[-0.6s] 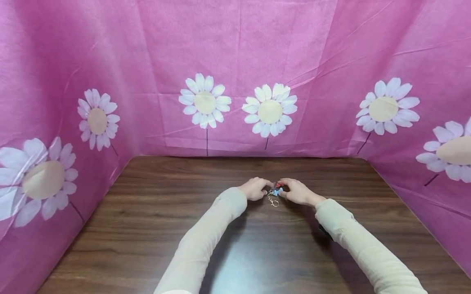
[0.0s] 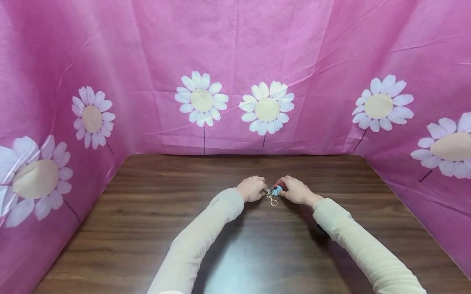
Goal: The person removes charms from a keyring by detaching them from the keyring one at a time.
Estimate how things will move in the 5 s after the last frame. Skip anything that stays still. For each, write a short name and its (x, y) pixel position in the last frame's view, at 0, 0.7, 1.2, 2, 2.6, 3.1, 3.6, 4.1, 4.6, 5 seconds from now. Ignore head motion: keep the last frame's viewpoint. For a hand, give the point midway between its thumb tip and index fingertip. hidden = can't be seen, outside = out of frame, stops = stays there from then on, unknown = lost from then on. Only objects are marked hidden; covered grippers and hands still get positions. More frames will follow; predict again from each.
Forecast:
keyring with blue charm, key and gold clasp: (273, 194) (273, 191) (274, 191) (275, 175) (274, 180) (269, 184) (263, 185) (259, 183) (261, 186) (263, 187)
red charm: (277, 185) (280, 185) (283, 186) (288, 173) hidden hidden hidden hidden hidden hidden
left hand: (270, 194) (276, 189) (274, 191) (277, 175) (275, 175) (272, 176) (265, 176) (265, 171) (269, 174) (269, 175)
right hand: (283, 189) (278, 190) (282, 194) (282, 177) (278, 179) (278, 183) (273, 178) stops

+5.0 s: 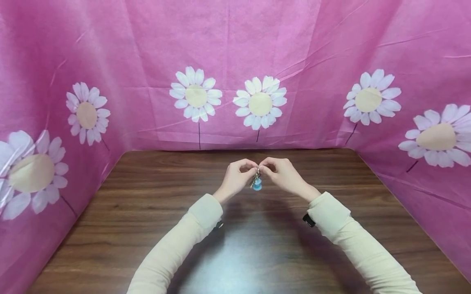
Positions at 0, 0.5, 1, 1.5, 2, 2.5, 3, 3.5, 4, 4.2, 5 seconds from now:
left hand: (263, 168) (262, 167) (258, 165) (256, 168) (256, 170) (257, 174) (263, 174) (264, 178) stops

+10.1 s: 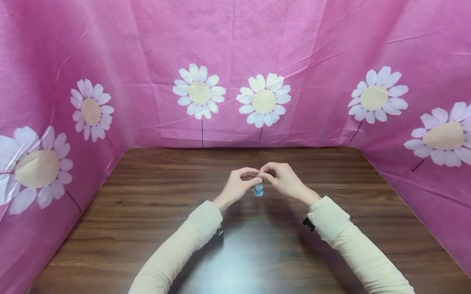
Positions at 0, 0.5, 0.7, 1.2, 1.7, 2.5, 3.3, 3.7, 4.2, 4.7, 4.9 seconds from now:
keyring with blue charm, key and gold clasp: (258, 187) (258, 186) (258, 186) (262, 187) (262, 189) (260, 190) (258, 190) (253, 191) (243, 193) stops
red charm: hidden hidden hidden hidden hidden hidden hidden (271, 175) (257, 181) (261, 184) (259, 180)
left hand: (266, 177) (265, 178) (266, 178) (267, 178) (270, 178) (269, 181) (267, 182) (261, 184) (252, 185) stops
right hand: (264, 176) (264, 176) (265, 175) (266, 176) (269, 177) (270, 177) (269, 178) (269, 180) (258, 186) (265, 187) (264, 183)

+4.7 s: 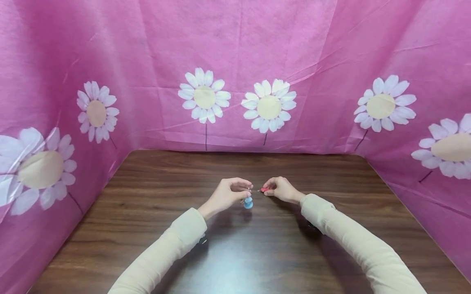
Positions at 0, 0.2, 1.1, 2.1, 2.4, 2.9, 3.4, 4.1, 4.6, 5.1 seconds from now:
keyring with blue charm, key and gold clasp: (248, 199) (247, 198) (249, 198) (249, 188) (249, 191) (252, 191) (256, 192) (258, 193) (260, 195) (258, 191)
left hand: (256, 191) (255, 191) (257, 190) (258, 177) (258, 180) (260, 180) (260, 179) (260, 184) stops
right hand: (269, 193) (267, 189) (269, 187) (257, 186) (257, 186) (257, 188) (260, 188) (263, 189) stops

